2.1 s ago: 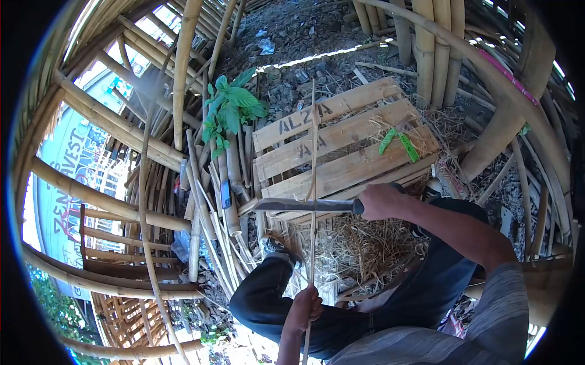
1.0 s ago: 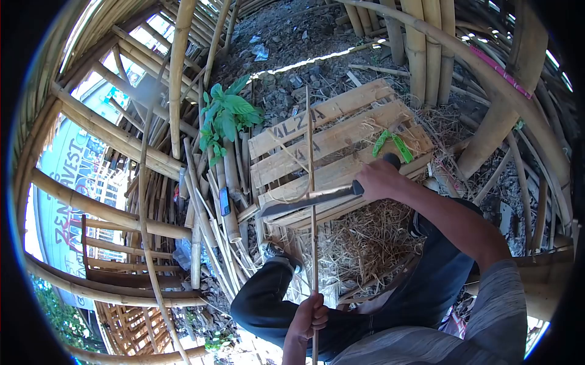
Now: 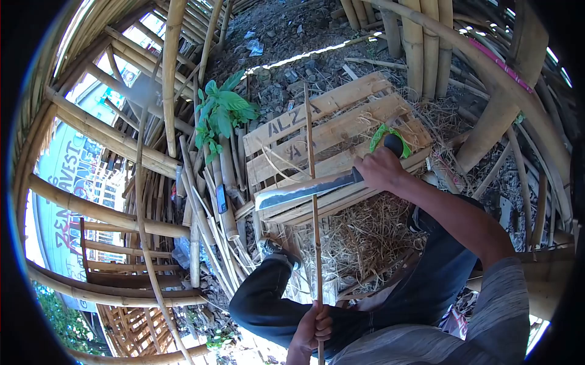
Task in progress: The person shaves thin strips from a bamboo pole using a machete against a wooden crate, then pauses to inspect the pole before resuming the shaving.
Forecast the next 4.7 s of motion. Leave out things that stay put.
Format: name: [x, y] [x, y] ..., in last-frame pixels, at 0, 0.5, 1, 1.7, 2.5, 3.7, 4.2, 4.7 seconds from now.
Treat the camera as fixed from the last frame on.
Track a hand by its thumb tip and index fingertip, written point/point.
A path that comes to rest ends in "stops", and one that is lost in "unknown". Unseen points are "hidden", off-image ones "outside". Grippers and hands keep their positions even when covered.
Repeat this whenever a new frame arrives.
machete with black handle: [320, 185] [316, 225] [322, 176] [314, 232] [330, 174] [319, 217] [330, 171] [319, 223]
left hand: [314, 301]/[319, 318] [309, 299]/[311, 315] [310, 298]/[313, 314] [308, 293]/[308, 301] [310, 292]/[316, 304] [312, 296]/[314, 312] [317, 296]/[318, 312] [312, 291]/[316, 303]
right hand: [368, 173]/[367, 166] [365, 210]/[368, 203] [368, 171]/[367, 167] [363, 228]/[365, 220] [374, 176]/[377, 169] [370, 206]/[370, 200] [376, 169]/[375, 162] [370, 218]/[370, 210]

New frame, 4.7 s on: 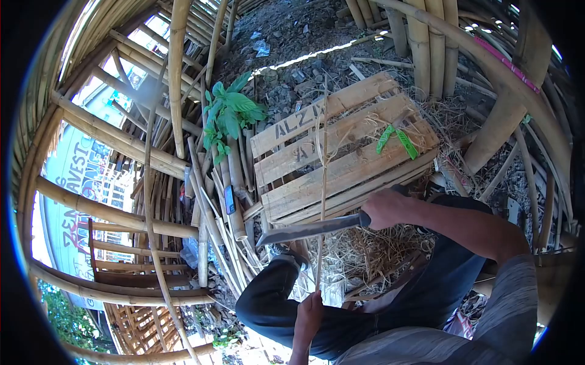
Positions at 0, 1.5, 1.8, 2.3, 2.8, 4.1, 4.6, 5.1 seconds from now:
machete with black handle: [325, 225] [328, 221] [337, 176] [338, 172] [327, 204] [333, 169] [320, 227] [335, 171]
long thin bamboo stick: [323, 213] [326, 216] [326, 221] [328, 219] [321, 224] [320, 220] [317, 217] [323, 221]
left hand: [317, 293]/[321, 305] [319, 294]/[322, 309] [319, 301]/[319, 315] [325, 293]/[326, 309] [318, 289]/[319, 304] [318, 286]/[320, 301] [314, 293]/[316, 308] [321, 305]/[322, 319]
right hand: [376, 220]/[377, 213] [377, 218]/[378, 210] [384, 176]/[385, 169] [382, 173]/[381, 167] [377, 206]/[378, 201] [378, 176]/[378, 170] [368, 216]/[368, 209] [381, 174]/[380, 167]

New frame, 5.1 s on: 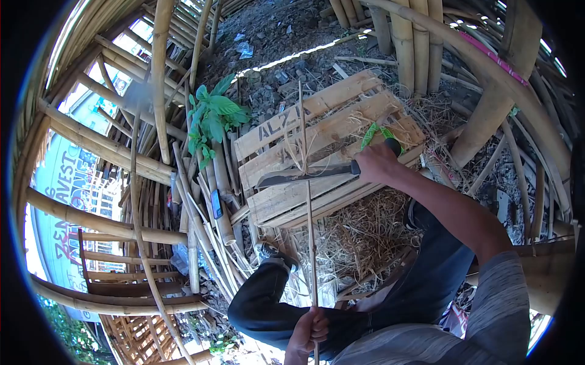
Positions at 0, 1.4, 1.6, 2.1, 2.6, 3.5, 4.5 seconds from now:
machete with black handle: [320, 172] [320, 188] [313, 187] [307, 213] [318, 177] [306, 191] [317, 211]
long thin bamboo stick: [310, 222] [307, 215] [306, 210] [308, 205] [311, 207] [302, 216] [317, 236]
left hand: [313, 307]/[315, 320] [305, 222]/[315, 227] [305, 220]/[307, 234] [308, 222]/[312, 237] [310, 224]/[310, 239] [302, 226]/[307, 239] [317, 265]/[324, 281]
right hand: [366, 172]/[365, 165] [363, 183]/[362, 178] [357, 195]/[359, 188] [351, 213]/[352, 204] [362, 176]/[362, 172] [351, 190]/[350, 183] [363, 204]/[361, 195]

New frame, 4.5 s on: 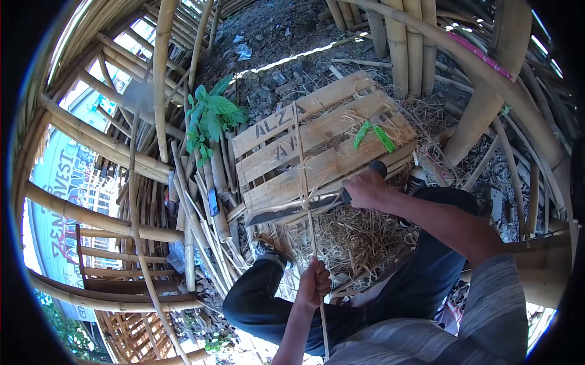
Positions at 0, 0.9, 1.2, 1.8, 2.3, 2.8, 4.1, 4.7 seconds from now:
machete with black handle: [311, 205] [292, 223] [300, 202] [295, 215] [292, 213] [294, 229] [296, 209] [291, 202]
long thin bamboo stick: [311, 229] [293, 217] [298, 226] [297, 236] stops
left hand: [311, 258]/[317, 273] [292, 243]/[296, 260] [294, 265]/[297, 281] [297, 278]/[302, 294] [297, 271]/[302, 287] [296, 281]/[301, 297] [295, 290]/[297, 306] [296, 285]/[298, 301]
right hand: [355, 198]/[354, 190] [338, 219]/[339, 211] [344, 196]/[345, 190] [347, 212]/[347, 205] [340, 209]/[340, 201] [337, 227]/[339, 216] [341, 208]/[342, 201] [338, 197]/[338, 190]

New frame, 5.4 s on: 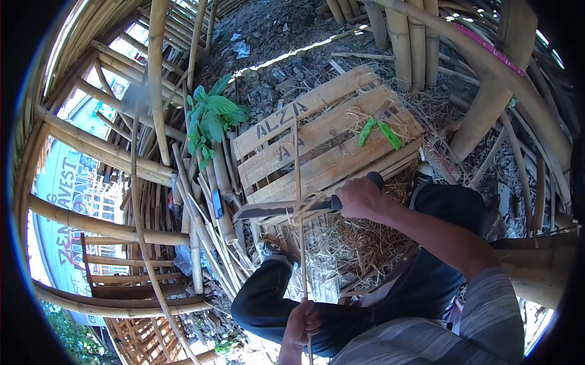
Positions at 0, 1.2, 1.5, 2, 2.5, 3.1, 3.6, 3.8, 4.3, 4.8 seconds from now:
machete with black handle: [300, 207] [304, 203] [298, 236] [304, 208] [308, 194] [308, 196] [309, 213] [307, 210] [316, 210] [318, 207]
long thin bamboo stick: [302, 239] [298, 250] [298, 250] [296, 251] [309, 249] [299, 248] [305, 257] [304, 256] [309, 252] [314, 252]
right hand: [349, 207]/[348, 200] [352, 201]/[350, 192] [347, 235]/[349, 229] [351, 207]/[349, 199] [352, 210]/[353, 202] [344, 227]/[348, 221] [352, 227]/[357, 206] [352, 218]/[357, 203] [362, 205]/[363, 196] [364, 203]/[362, 195]

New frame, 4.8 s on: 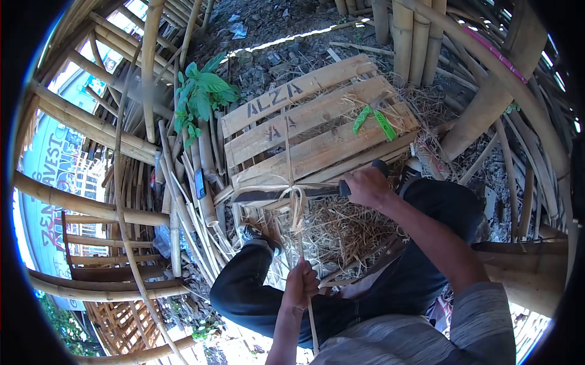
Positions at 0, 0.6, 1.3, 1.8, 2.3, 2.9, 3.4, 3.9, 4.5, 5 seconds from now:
machete with black handle: [306, 191] [300, 192] [304, 185] [309, 190] [308, 189] [293, 221] [300, 201] [301, 202] [294, 202] [292, 207]
left hand: [299, 258]/[303, 274] [299, 253]/[301, 270] [305, 250]/[307, 267] [304, 251]/[308, 267] [305, 251]/[309, 266] [296, 256]/[298, 274] [295, 266]/[296, 283] stops
right hand: [354, 190]/[352, 182] [357, 217]/[362, 211] [362, 196]/[358, 184] [364, 194]/[364, 187] [360, 196]/[359, 184] [346, 227]/[343, 215] [356, 202]/[351, 189] [365, 207]/[364, 193] [354, 204]/[353, 197] [347, 216]/[348, 206]

